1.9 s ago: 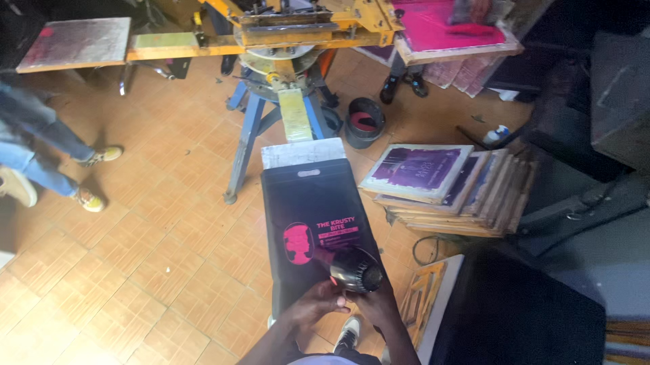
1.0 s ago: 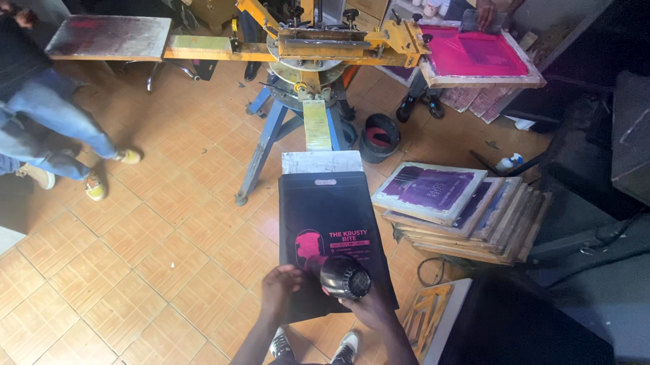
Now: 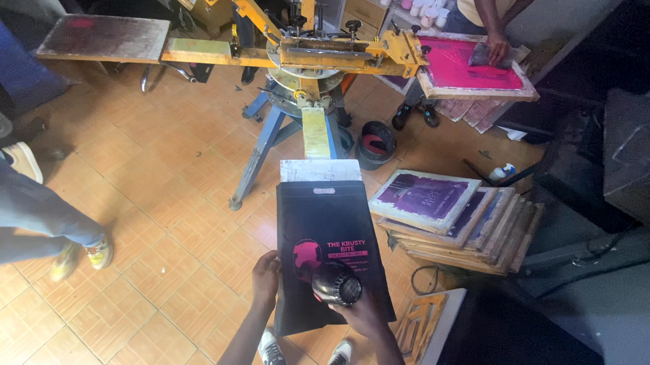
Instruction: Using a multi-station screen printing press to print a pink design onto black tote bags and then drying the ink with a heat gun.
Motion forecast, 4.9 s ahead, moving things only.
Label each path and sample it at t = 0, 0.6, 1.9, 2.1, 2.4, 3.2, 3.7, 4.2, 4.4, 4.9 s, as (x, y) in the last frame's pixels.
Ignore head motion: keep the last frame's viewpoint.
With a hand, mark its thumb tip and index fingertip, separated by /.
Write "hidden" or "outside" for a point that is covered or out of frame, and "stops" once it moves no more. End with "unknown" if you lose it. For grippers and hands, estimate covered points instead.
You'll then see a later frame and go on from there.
black hair dryer (heat gun): (333, 282) (338, 259) (360, 262) (379, 257) (360, 273) (389, 267) (384, 262) (386, 283) (399, 270) (396, 278)
left hand: (277, 263)/(281, 253) (274, 262)/(275, 253) (271, 255)/(274, 249) (274, 257)/(273, 249) (284, 258)/(282, 247) (299, 265)/(302, 255) (314, 262)/(319, 269) (307, 260)/(313, 265) (306, 256)/(312, 264) (291, 264)/(292, 252)
right hand: (329, 305)/(338, 278) (331, 280)/(342, 273) (353, 284)/(362, 270) (368, 276)/(385, 268) (353, 297)/(368, 266) (378, 288)/(389, 286) (375, 282)/(387, 285) (382, 306)/(386, 294) (390, 290)/(406, 293) (387, 298)/(403, 302)

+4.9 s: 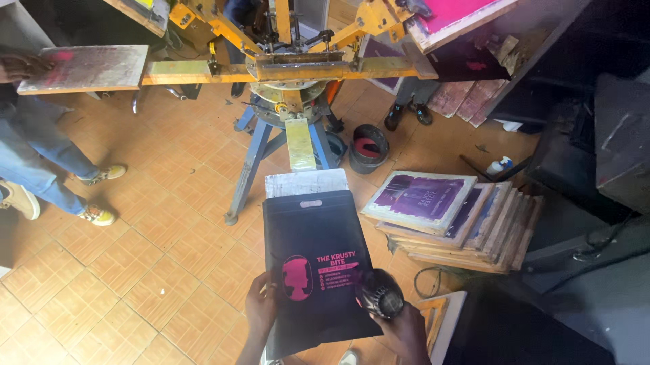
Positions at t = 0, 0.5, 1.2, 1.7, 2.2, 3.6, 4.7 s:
black hair dryer (heat gun): (379, 292) (328, 284) (343, 293) (362, 296) (380, 295) (370, 271) (354, 277)
left hand: (271, 285)/(272, 272) (263, 290)/(259, 277) (314, 271)/(331, 276) (339, 273)/(353, 270) (358, 279)/(375, 274) (379, 307)/(382, 294) (374, 309)/(374, 291)
right hand: (370, 315)/(388, 317) (322, 310)/(341, 266) (328, 341)/(336, 328) unknown

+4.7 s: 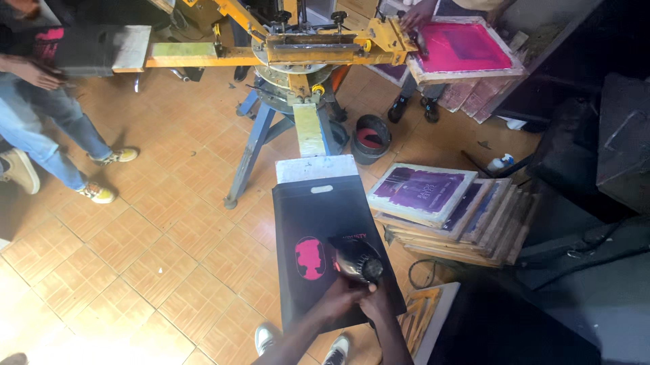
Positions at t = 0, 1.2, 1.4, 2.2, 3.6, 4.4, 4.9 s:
black hair dryer (heat gun): (356, 260) (370, 272) (369, 276) (332, 264) (329, 277) (304, 250) (342, 278)
left hand: (376, 289)/(377, 273) (391, 305)/(391, 289) (388, 310)/(392, 293) (350, 296)/(353, 282) (351, 304)/(357, 296) (319, 271)/(324, 262) (357, 313)/(363, 312)
right hand: (357, 287)/(357, 275) (371, 304)/(372, 290) (363, 304)/(365, 284) (334, 296)/(333, 277) (340, 300)/(340, 281) (314, 273)/(312, 264) (339, 301)/(339, 287)

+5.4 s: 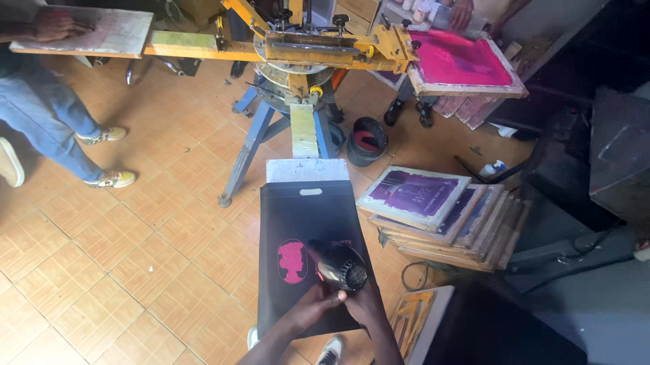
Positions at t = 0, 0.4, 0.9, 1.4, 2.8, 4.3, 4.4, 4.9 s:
black hair dryer (heat gun): (339, 265) (369, 276) (334, 280) (355, 284) (353, 285) (415, 288) (409, 288) (434, 269)
left hand: (347, 294)/(356, 280) (344, 268)/(362, 274) (317, 254)/(332, 260) (335, 254)/(351, 264) (331, 257)/(341, 263) (392, 264)/(396, 293) (393, 266)/(398, 297) (411, 277)/(413, 280)
right hand: (336, 286)/(345, 265) (359, 298)/(366, 289) (326, 302)/(349, 266) (365, 314)/(358, 308) unknown

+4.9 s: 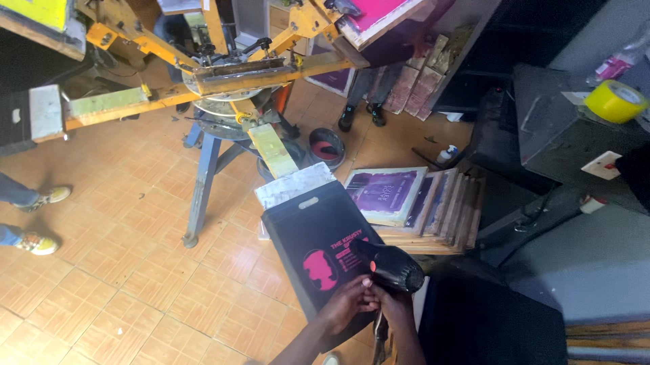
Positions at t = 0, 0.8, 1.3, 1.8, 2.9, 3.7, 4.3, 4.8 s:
black hair dryer (heat gun): (390, 267) (322, 272) (332, 263) (331, 271) (323, 288) (326, 298) (294, 292) (282, 280)
left hand: (369, 280)/(373, 282) (316, 295)/(314, 299) (331, 305)/(336, 281) (322, 316)/(330, 290) (304, 305)/(321, 306) (300, 311)/(326, 310) (275, 310)/(300, 312) (257, 318)/(284, 306)
right hand: (367, 283)/(370, 279) (318, 297)/(318, 298) (327, 288)/(328, 285) (327, 296)/(327, 296) (320, 313)/(318, 314) (320, 328)/(319, 325) (289, 318)/(289, 317) (281, 305)/(282, 305)

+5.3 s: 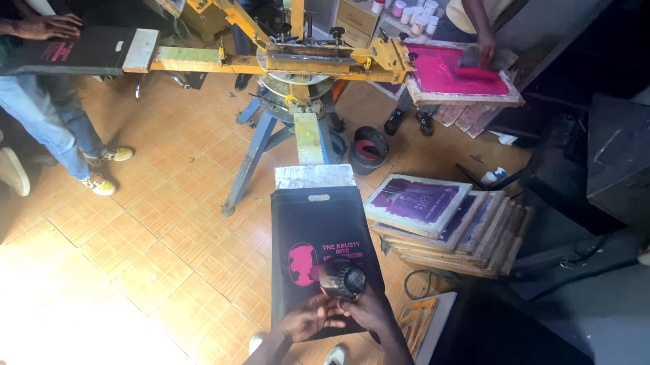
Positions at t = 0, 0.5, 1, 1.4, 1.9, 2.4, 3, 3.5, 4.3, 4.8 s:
black hair dryer (heat gun): (340, 279) (323, 253) (331, 281) (317, 253) (352, 271) (345, 262) (352, 265) (342, 271) (348, 278) (368, 275)
left hand: (323, 310)/(347, 296) (316, 290)/(327, 278) (334, 329)/(349, 313) (314, 301)/(325, 280) (331, 311)/(344, 296) (317, 287)/(327, 284) (286, 289)/(289, 285) (284, 275)/(285, 274) (314, 261)/(339, 266) (336, 246)/(344, 238)
right hand: (343, 301)/(339, 287) (314, 274)/(313, 265) (331, 306)/(326, 292) (313, 276)/(313, 272) (347, 296)/(347, 290) (339, 284)/(341, 284) (347, 291)/(338, 277) (334, 294)/(344, 274) (331, 294)/(337, 280) unknown

